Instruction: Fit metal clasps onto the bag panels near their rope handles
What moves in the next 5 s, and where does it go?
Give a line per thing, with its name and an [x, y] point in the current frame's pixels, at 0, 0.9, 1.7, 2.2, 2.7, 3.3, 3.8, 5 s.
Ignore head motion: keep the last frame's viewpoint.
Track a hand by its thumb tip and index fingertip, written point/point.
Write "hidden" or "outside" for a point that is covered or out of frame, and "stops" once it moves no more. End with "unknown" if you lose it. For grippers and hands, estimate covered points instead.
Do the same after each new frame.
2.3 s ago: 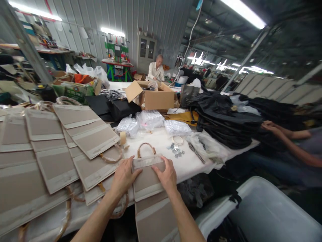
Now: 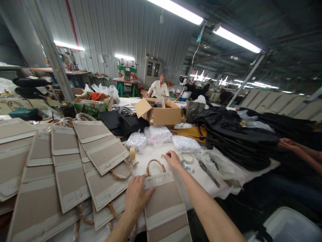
mustard and beige bag panel with rope handles: [166, 215] [167, 228] [175, 228] outside outside [169, 228] [171, 232] [169, 234]
small gold metal clasp: [163, 155] [158, 179] hidden hidden hidden hidden [164, 176] [155, 185]
left hand: [152, 186]/[148, 177] [152, 191]/[149, 175] [175, 217]/[168, 192] [202, 233]/[183, 199] [178, 201]/[170, 192] [155, 185]/[154, 180] [153, 180]/[151, 182] [148, 182]/[152, 180]
right hand: [166, 155]/[167, 155] [159, 181]/[158, 179] [174, 180]/[172, 176] unknown

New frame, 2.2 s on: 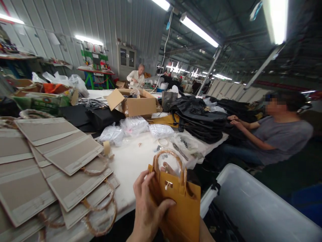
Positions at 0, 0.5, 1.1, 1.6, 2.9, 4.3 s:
mustard and beige bag panel with rope handles: [180, 214] [169, 212] [145, 203] [147, 206] stops
small gold metal clasp: hidden hidden hidden [139, 162] [131, 172] [130, 176]
left hand: [168, 196]/[153, 175] [148, 178]/[142, 173] [131, 173]/[130, 168] [129, 168]/[127, 170] [123, 170]/[128, 168] [124, 170]/[128, 168]

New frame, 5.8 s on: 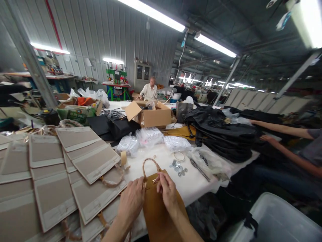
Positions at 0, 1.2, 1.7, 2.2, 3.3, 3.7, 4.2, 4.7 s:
mustard and beige bag panel with rope handles: [161, 215] [165, 224] [167, 226] [166, 223] [165, 228] [165, 224] [164, 224] [163, 223]
left hand: [143, 185]/[145, 182] [136, 181]/[132, 170] [155, 173]/[161, 175] [160, 175]/[160, 175] unknown
right hand: [162, 175]/[157, 175] [174, 174]/[172, 176] [175, 176]/[173, 174] [170, 178]/[169, 177] [169, 180]/[165, 180] [170, 177]/[166, 179] [173, 178]/[169, 179] [170, 174]/[168, 175]

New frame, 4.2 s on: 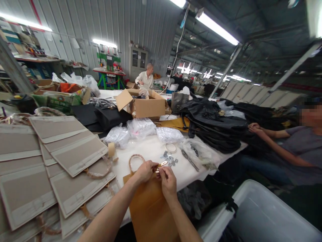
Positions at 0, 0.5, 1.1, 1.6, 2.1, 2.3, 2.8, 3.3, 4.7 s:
left hand: [156, 168]/[159, 171] [157, 169]/[160, 169] [156, 176]/[158, 172] [153, 178]/[153, 169] [152, 176]/[144, 168] [151, 167]/[147, 170] [151, 165]/[149, 169] [151, 166]/[150, 168] [151, 168]/[149, 168]
right hand: [161, 169]/[158, 170] [159, 166]/[157, 166] [160, 163]/[160, 165] [157, 165]/[156, 164] [155, 166]/[155, 166] [157, 166]/[156, 166] [157, 169]/[156, 168] [156, 170]/[155, 168] [155, 170]/[152, 168]

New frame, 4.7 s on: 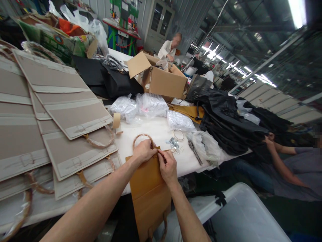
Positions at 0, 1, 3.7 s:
mustard and beige bag panel with rope handles: [150, 191] [149, 195] [187, 224]
right hand: [161, 154]/[157, 151] [176, 154]/[179, 151] [219, 194]/[214, 171]

